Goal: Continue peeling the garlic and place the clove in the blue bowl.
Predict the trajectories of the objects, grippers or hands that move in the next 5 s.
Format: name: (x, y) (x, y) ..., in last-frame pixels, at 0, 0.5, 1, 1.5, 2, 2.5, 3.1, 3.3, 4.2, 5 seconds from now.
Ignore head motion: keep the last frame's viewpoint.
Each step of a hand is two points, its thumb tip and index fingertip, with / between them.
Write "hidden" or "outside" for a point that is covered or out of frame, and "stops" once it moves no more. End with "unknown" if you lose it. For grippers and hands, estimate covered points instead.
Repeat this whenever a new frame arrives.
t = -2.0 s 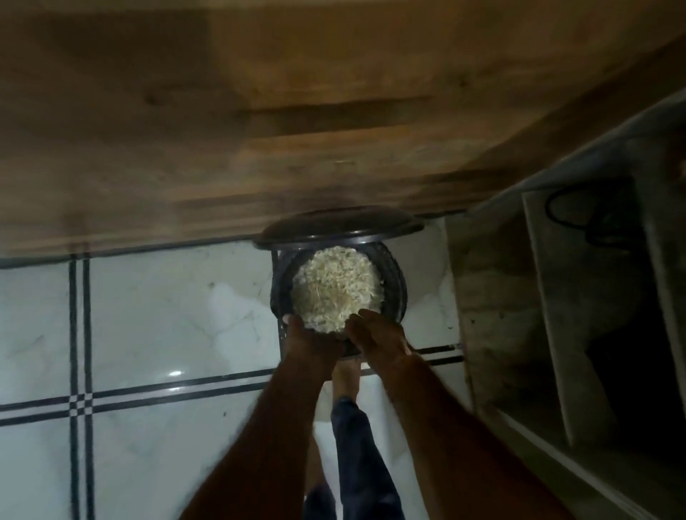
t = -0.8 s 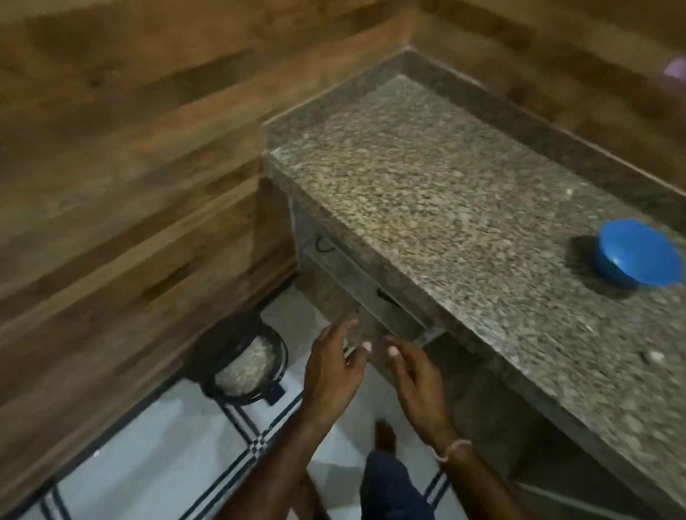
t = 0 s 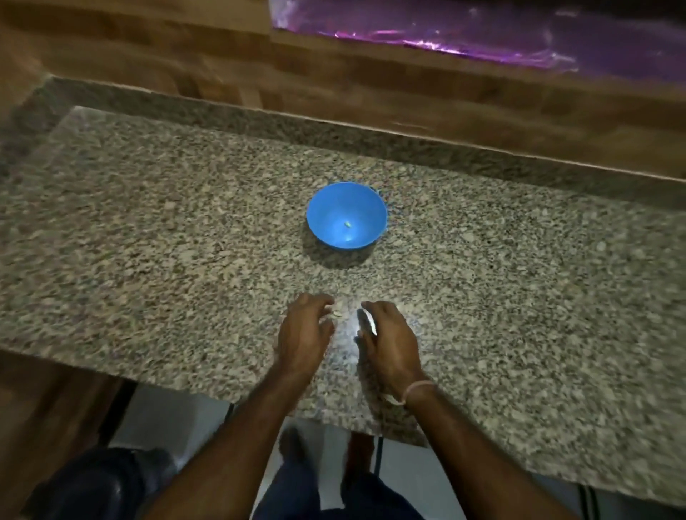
small garlic bulb: hidden hidden hidden (418, 297) (439, 313) (423, 323) (367, 298) (373, 299) stops
garlic clove: hidden (339, 254) (341, 236) stops
left hand: (327, 326)/(331, 305) (334, 247)/(337, 248) (353, 280)/(358, 272) (400, 305)/(406, 296) (427, 319)/(427, 304) (421, 329)/(423, 316) (368, 309)/(368, 295) (366, 338)/(352, 308) (388, 331)/(388, 333) (386, 324)/(389, 336)
right hand: (363, 333)/(364, 311) (364, 323)/(359, 315) (391, 320)/(383, 309) (411, 313)/(414, 291) (431, 316)/(437, 312) (424, 325)/(427, 324) (401, 334)/(401, 335) (399, 334)/(401, 339) (395, 339)/(394, 341) (398, 318)/(401, 331)

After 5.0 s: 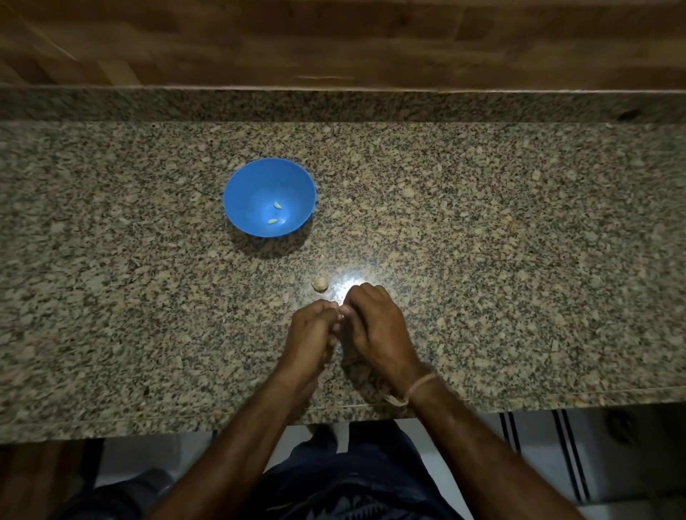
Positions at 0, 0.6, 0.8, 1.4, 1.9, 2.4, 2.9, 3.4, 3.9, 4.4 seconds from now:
left hand: (336, 309)/(341, 323) (327, 304)/(332, 319) (332, 316)/(334, 322) (328, 301)/(331, 307) (330, 303)/(338, 306) (330, 305)/(340, 305) (331, 297)/(337, 304) (339, 308)/(342, 310) (341, 313)/(342, 314) (330, 305)/(338, 307)
right hand: (347, 300)/(352, 313) (343, 309)/(344, 327) (341, 305)/(346, 318) (338, 302)/(335, 304) (341, 302)/(338, 301) (342, 300)/(339, 300) (341, 297)/(336, 296) (344, 301)/(340, 299) (347, 297)/(343, 296) (351, 296)/(345, 301)

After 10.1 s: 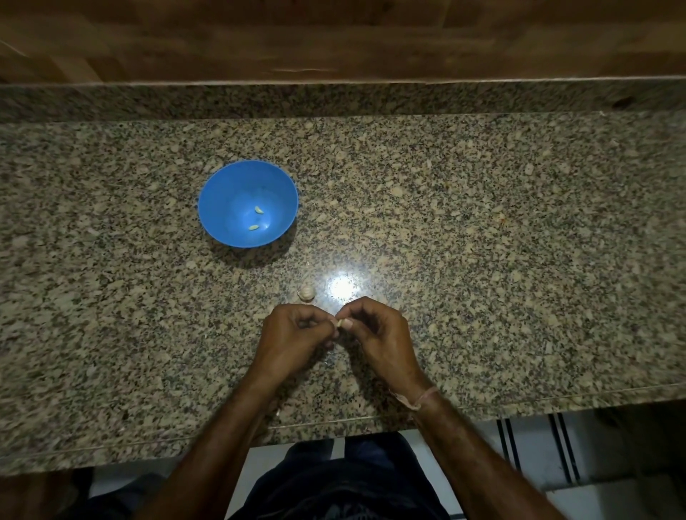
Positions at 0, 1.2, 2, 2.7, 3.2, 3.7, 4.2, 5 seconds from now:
garlic clove: (339, 324) (336, 318) (336, 318) (323, 318) (313, 317) hidden hidden hidden
bits of garlic peel: hidden hidden hidden hidden hidden hidden (315, 332) (296, 382)
left hand: (331, 326)/(337, 329) (332, 317)/(333, 325) (322, 314)/(321, 317) (320, 318)/(319, 323) (303, 319)/(311, 317) (270, 339)/(258, 324) (303, 327)/(315, 327) (285, 354)/(297, 359)
right hand: (347, 320)/(340, 318) (338, 321)/(334, 317) (340, 321)/(338, 312) (345, 318)/(342, 315) (329, 322)/(327, 315) (320, 334)/(316, 308) (332, 330)/(321, 333) (345, 334)/(329, 329)

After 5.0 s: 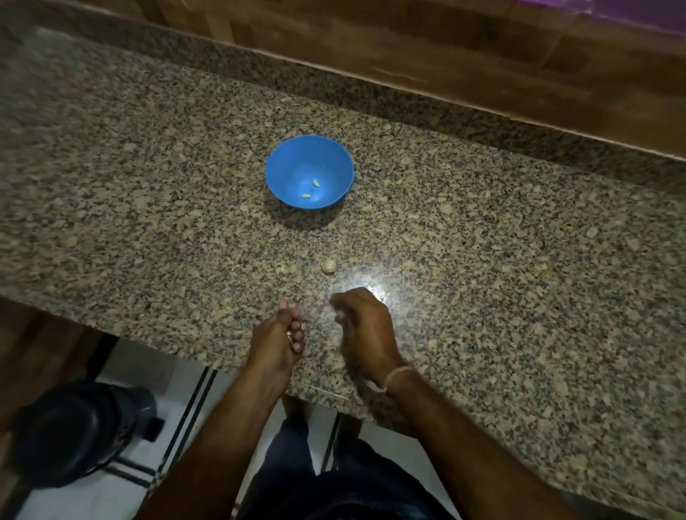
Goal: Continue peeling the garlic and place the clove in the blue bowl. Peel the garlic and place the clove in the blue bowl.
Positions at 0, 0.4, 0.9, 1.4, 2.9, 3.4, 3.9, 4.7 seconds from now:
bits of garlic peel: (290, 336) (289, 346) (247, 368) outside hidden hidden hidden hidden
left hand: (290, 308)/(299, 315) (287, 316)/(299, 322) (248, 341)/(251, 347) outside (11, 456)/(12, 444) outside (9, 424)/(8, 392) (287, 272)/(278, 264)
right hand: (349, 314)/(336, 304) (328, 324)/(319, 319) (279, 333)/(273, 342) outside (26, 434)/(39, 420) outside (34, 429)/(32, 415) (323, 295)/(349, 267)

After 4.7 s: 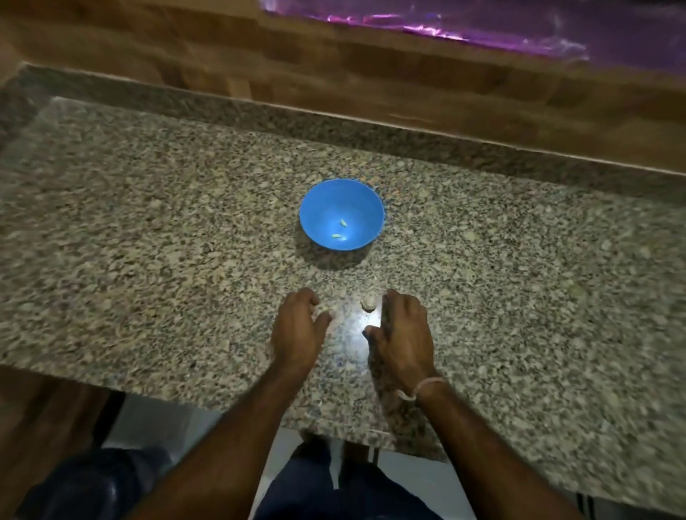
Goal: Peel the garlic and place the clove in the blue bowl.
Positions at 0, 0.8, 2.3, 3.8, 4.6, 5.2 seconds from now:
small garlic bulb: (369, 303) (369, 303) (377, 304) (390, 323) (357, 307) (356, 307)
garlic clove: (331, 313) (322, 313) (334, 223) stops
garlic clove: hidden hidden hidden hidden (394, 343) (380, 349)
left hand: (329, 314)/(319, 307) (306, 321)/(319, 311) (368, 297)/(386, 303) (389, 311)/(399, 312) (364, 310)/(365, 299) (366, 357)/(357, 327)
right hand: (366, 333)/(387, 301) (367, 332)/(382, 302) (387, 307)/(389, 293) (394, 322)/(398, 320) (395, 341)/(400, 342) (386, 346)/(392, 356)

